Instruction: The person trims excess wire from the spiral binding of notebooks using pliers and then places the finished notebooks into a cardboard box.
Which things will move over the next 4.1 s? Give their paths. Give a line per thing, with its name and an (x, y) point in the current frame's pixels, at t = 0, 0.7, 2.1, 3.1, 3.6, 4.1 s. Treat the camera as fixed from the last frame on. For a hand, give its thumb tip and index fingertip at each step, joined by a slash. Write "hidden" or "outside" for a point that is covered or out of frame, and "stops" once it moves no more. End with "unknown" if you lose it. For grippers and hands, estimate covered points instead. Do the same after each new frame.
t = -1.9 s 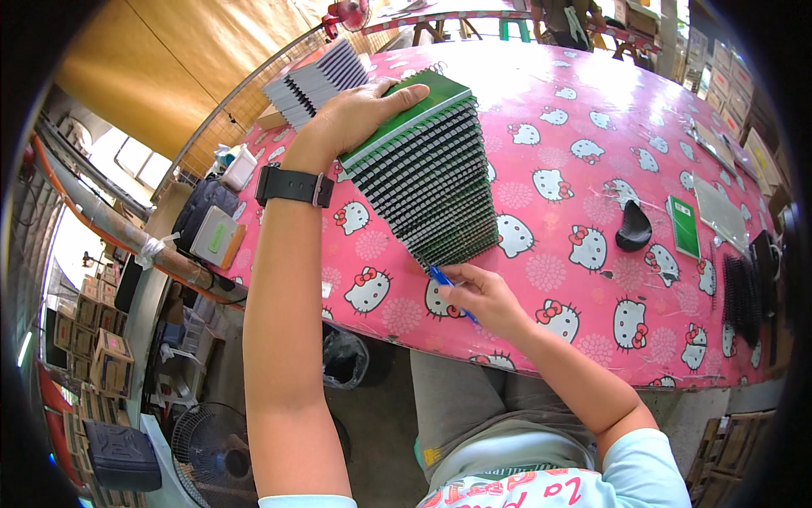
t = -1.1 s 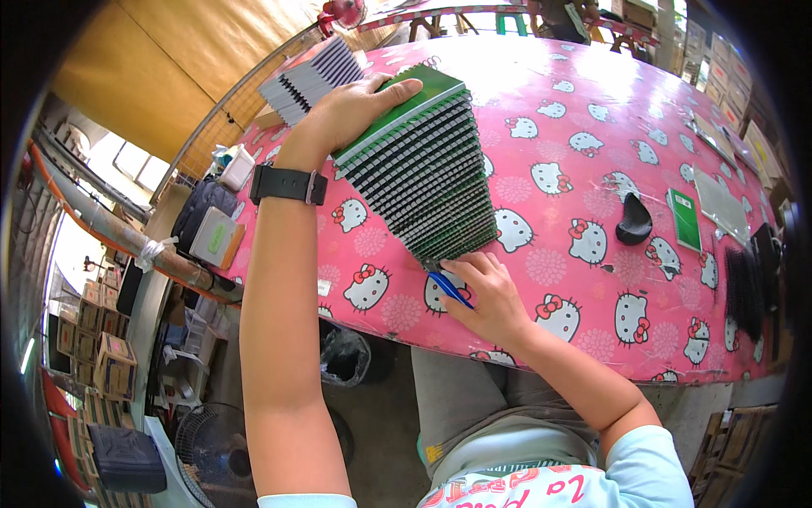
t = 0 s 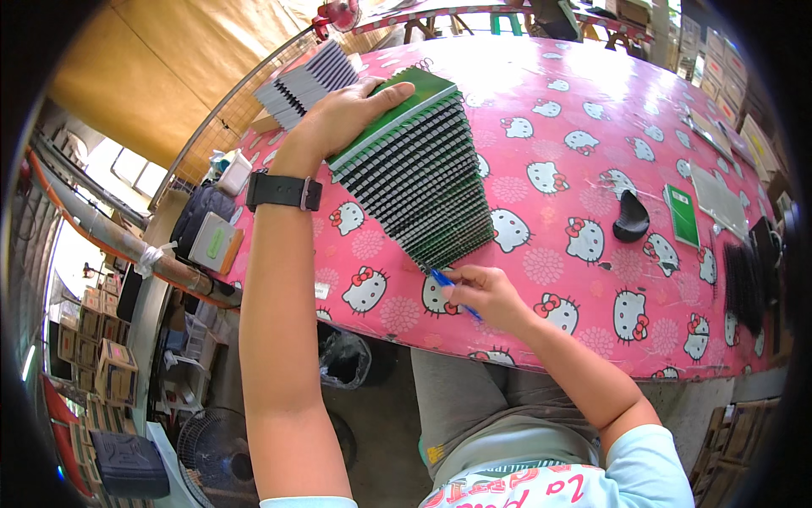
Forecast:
right hand: (450, 290)/(443, 273) (447, 286)/(441, 284) (452, 287)/(448, 286) (452, 309)/(451, 275) (452, 307)/(454, 276) (451, 278)/(452, 285)

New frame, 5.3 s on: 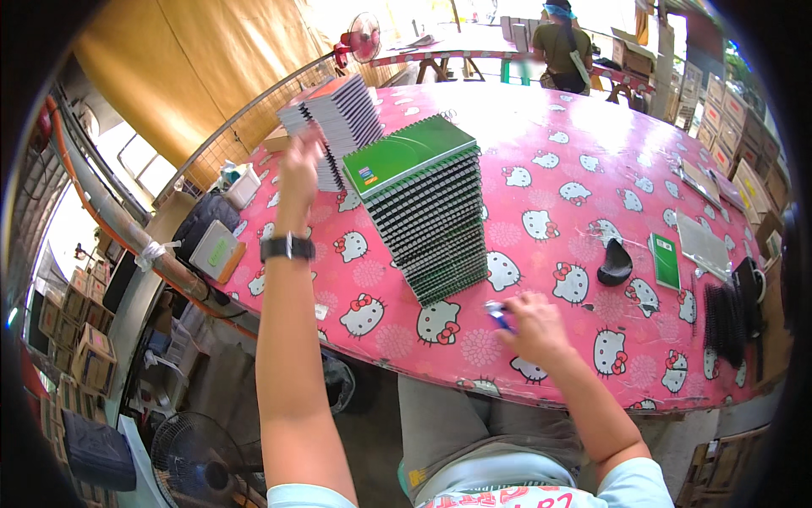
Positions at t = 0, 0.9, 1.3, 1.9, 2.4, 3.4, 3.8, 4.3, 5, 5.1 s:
stack of green spiral notebooks: (426, 210) (447, 228) (468, 232) (484, 210) stops
blue-handled pliers: (501, 316) (600, 315) (600, 315) (600, 315) (600, 315) (505, 247) (491, 247) (486, 250) (490, 256) (489, 257)
left hand: (328, 158)/(339, 141) (454, 328)/(444, 305) (527, 327)/(522, 312) (413, 262)/(402, 231) (435, 232)/(416, 212) (419, 216)/(419, 215) (419, 219)/(419, 219) (418, 218)/(419, 222) stops
right hand: (501, 335)/(511, 308) (508, 258)/(490, 263) (527, 277)/(506, 283) (538, 211)/(545, 174) (544, 285)/(563, 238) (485, 264)/(507, 234) (481, 265)/(503, 232) (480, 269)/(497, 240) (483, 273)/(502, 247) (483, 275)/(499, 251)

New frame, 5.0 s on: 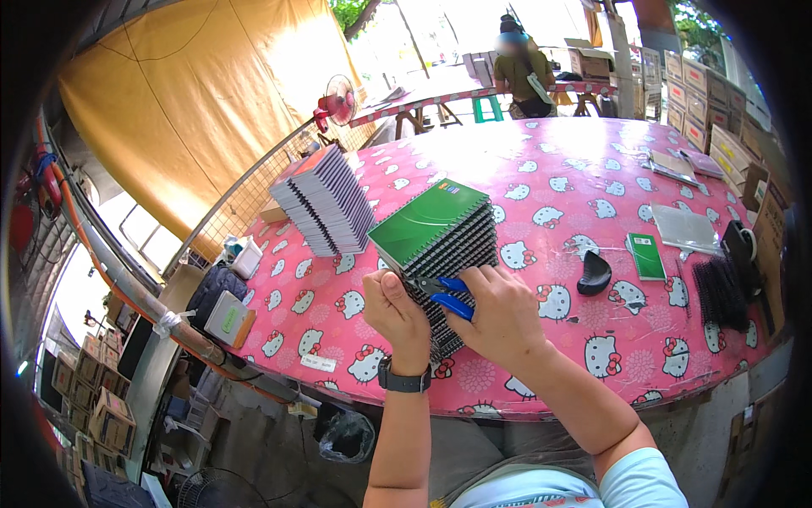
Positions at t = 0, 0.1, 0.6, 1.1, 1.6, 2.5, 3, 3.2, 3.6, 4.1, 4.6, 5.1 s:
blue-handled pliers: (444, 293) (445, 294) (450, 297) (448, 303) (449, 307) (507, 324) (453, 312) (452, 314) (452, 318) (458, 315) (461, 319) (462, 324)
left hand: (386, 272)/(394, 280) (387, 271)/(395, 280) (385, 271)/(393, 281) (386, 271)/(395, 281) (384, 271)/(393, 278) (393, 315)/(403, 298) (400, 304)/(405, 299) (400, 304)/(407, 300) (395, 303)/(409, 302) stops
right hand: (455, 309)/(467, 284) (455, 310)/(466, 288) (459, 314)/(470, 290) (460, 322)/(471, 298) (460, 323)/(473, 304) (499, 337)/(499, 321) (465, 334)/(476, 295) (465, 333)/(475, 302) (463, 336)/(475, 304) (464, 336)/(476, 303) (462, 335)/(476, 308) (463, 346)/(479, 325)

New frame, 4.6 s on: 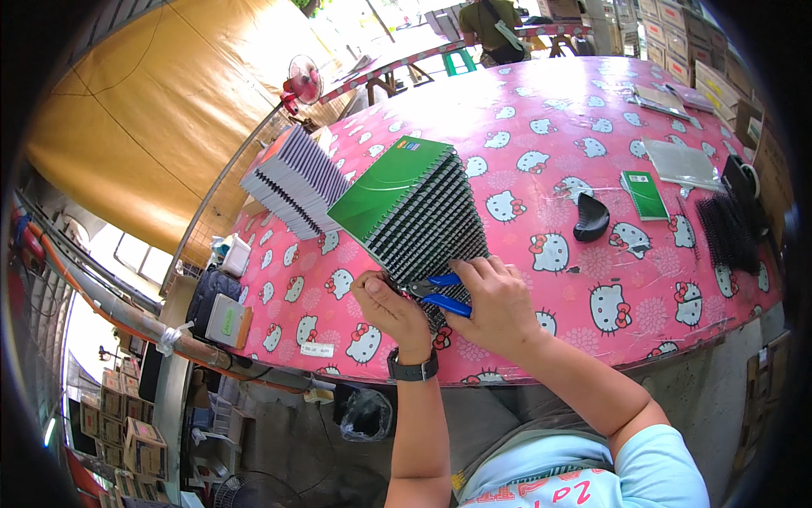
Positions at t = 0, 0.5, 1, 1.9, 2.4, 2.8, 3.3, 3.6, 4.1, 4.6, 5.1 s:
blue-handled pliers: (439, 291) (441, 296) (444, 300) (454, 299) (457, 302) (459, 306) (456, 311) (450, 313) (456, 313) (456, 312) (449, 314)
left hand: (367, 279)/(384, 276) (364, 280)/(383, 278) (362, 278)/(384, 280) (379, 306)/(400, 293) (389, 298)/(405, 296) (388, 298)/(404, 297) (385, 297)/(400, 294) (383, 297)/(399, 295) stops
right hand: (452, 304)/(463, 272) (455, 314)/(469, 290) (459, 318)/(472, 292) (465, 319)/(469, 275) (466, 316)/(476, 293) (469, 326)/(476, 297) (467, 331)/(476, 303) (466, 332)/(471, 291) (466, 334)/(475, 306) (467, 333)/(474, 293) (462, 332)/(473, 305)

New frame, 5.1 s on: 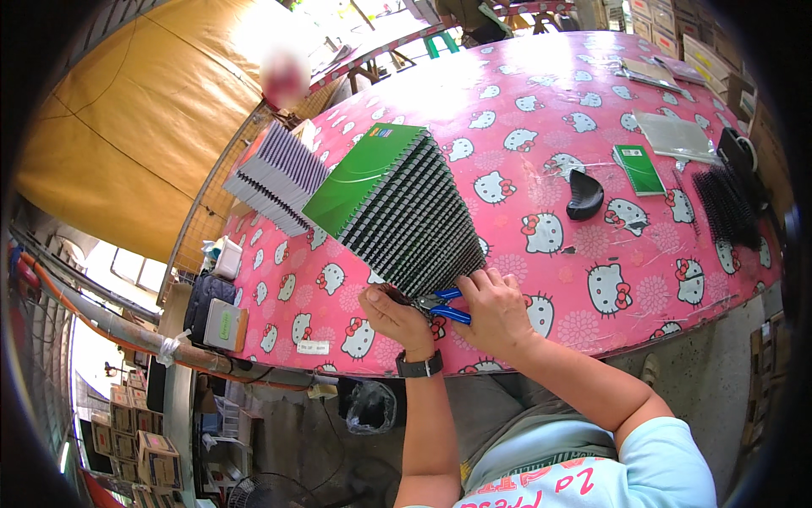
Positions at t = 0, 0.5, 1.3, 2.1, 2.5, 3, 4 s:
blue-handled pliers: (441, 304) (507, 280) (535, 272) (454, 298) (454, 301) (457, 304) (454, 309)
bunch of black wire offcuts: (395, 295) (362, 320) hidden hidden hidden hidden hidden
left hand: (366, 291)/(389, 293) (336, 312)/(351, 310) (324, 445)/(333, 442) (421, 311)/(404, 295) (418, 309)/(407, 300) (416, 310)/(406, 301) (418, 314)/(405, 307)
right hand: (456, 320)/(466, 292) (503, 291)/(508, 270) (523, 281)/(523, 263) (471, 313)/(469, 275) (467, 318)/(473, 287) (467, 318)/(475, 287) (467, 326)/(473, 299)

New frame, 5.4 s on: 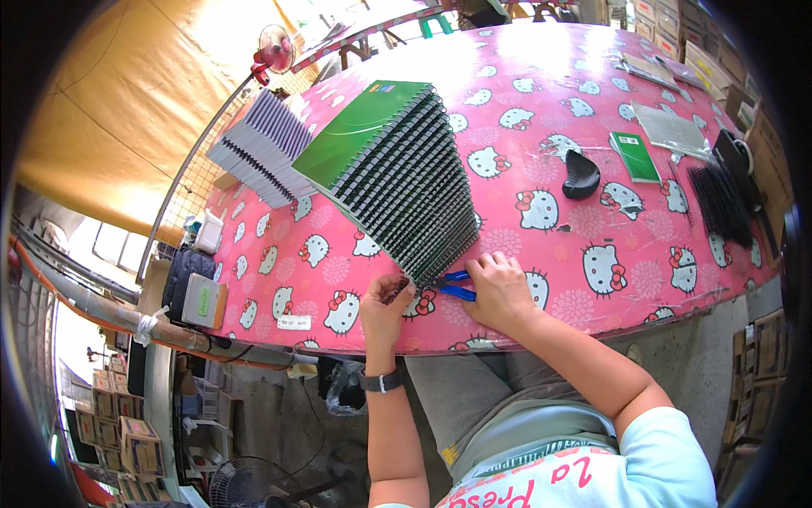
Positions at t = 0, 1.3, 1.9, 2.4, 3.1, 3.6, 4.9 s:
blue-handled pliers: (452, 283) (452, 286) (449, 287) (446, 288) (448, 287) (473, 281) (548, 232)
bunch of black wire offcuts: (391, 292) (396, 293) (397, 294) (402, 297) (408, 294) (413, 301) hidden
left hand: (413, 287)/(403, 278) (419, 289)/(410, 281) (416, 289)/(408, 283) (418, 292)/(411, 286) (419, 292)/(413, 285) (421, 300)/(414, 290) (301, 355)/(290, 350)
right hand: (465, 299)/(473, 273) (467, 302)/(476, 281) (466, 300)/(474, 279) (466, 298)/(472, 276) (467, 298)/(475, 275) (493, 285)/(494, 262) (561, 218)/(528, 217)

